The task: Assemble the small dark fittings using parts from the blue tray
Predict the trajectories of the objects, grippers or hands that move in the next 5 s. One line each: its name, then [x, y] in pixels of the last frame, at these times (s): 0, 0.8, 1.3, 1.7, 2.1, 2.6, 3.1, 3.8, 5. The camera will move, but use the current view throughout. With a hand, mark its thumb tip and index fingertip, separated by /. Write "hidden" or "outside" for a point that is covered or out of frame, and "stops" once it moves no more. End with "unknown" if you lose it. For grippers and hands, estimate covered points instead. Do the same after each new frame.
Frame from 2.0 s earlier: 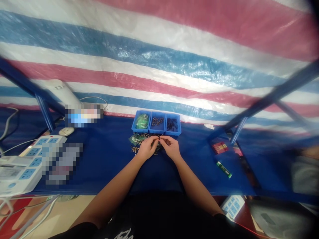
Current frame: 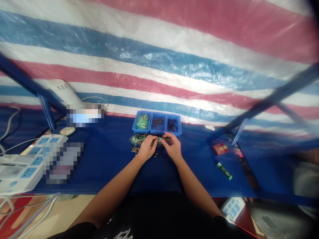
small green circuit board: [159, 141] [159, 142] [160, 142] [159, 139] [159, 139] [159, 138] [160, 138] [158, 135] [153, 146]
left hand: [157, 141]/[159, 139] [156, 142]/[157, 142] [156, 142]/[157, 140] [156, 141]/[157, 139] [155, 141]/[156, 139] [155, 141]/[154, 137] [155, 141]/[154, 137] [153, 137]/[152, 135] unknown
right hand: [163, 140]/[165, 134] [164, 139]/[163, 142] [164, 140]/[162, 141] [164, 139]/[163, 138] [164, 139]/[162, 139] [164, 139]/[163, 138] [165, 138]/[164, 138] [165, 139]/[162, 136] [156, 155]/[157, 153]

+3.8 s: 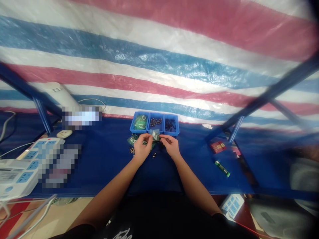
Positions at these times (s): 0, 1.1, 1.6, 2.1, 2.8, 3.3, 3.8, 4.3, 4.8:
small green circuit board: [156, 135] [151, 146] stops
right hand: [163, 139]/[160, 136] [154, 155]/[155, 153] [156, 162]/[155, 160] [157, 156]/[155, 155] [155, 154]/[155, 154] [155, 153]/[154, 154] [156, 149]/[153, 149] [156, 148]/[155, 148] [157, 148]/[156, 148]

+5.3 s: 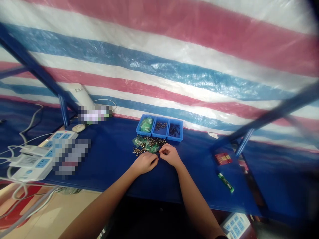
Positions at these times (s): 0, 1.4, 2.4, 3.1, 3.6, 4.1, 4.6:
left hand: [157, 160]/[156, 162] [154, 156]/[156, 153] [153, 152]/[155, 153] [153, 152]/[155, 152] [154, 151]/[155, 150] [154, 151]/[155, 153] [153, 151]/[154, 153]

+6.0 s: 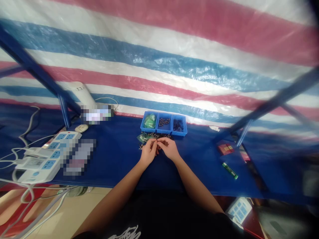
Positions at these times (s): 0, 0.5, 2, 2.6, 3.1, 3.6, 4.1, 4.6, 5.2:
left hand: [157, 143]/[157, 142] [157, 144]/[158, 144] [163, 145]/[161, 150] [166, 148]/[162, 153] [165, 147]/[165, 145] [164, 145]/[165, 143] [161, 142]/[161, 142] stops
right hand: [159, 143]/[158, 141] [160, 146]/[159, 142] [173, 139]/[171, 138] [173, 143]/[169, 140] [172, 140]/[170, 138] [168, 142]/[167, 141] [165, 142]/[163, 141] stops

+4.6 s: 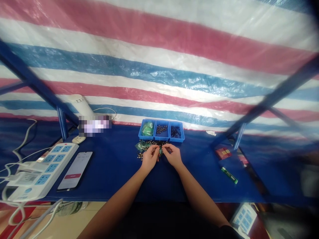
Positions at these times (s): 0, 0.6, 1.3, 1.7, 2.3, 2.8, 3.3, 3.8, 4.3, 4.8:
right hand: [164, 149]/[162, 148] [163, 150]/[161, 148] [163, 150]/[161, 148] [162, 150]/[161, 148] [164, 149]/[162, 147] [163, 149]/[161, 148] [164, 148]/[163, 147] [167, 144]/[168, 145] [177, 137]/[175, 137] [173, 147]/[172, 147]

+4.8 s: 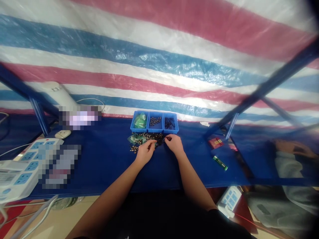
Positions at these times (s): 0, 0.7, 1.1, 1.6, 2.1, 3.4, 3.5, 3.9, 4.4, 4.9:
right hand: [166, 139]/[166, 139] [160, 141]/[158, 140] [159, 142]/[157, 140] [164, 144]/[162, 143] [164, 144]/[162, 144] [166, 134]/[164, 135] [166, 134]/[165, 135] [161, 136]/[158, 135] [159, 139]/[158, 140] [159, 138]/[158, 137]

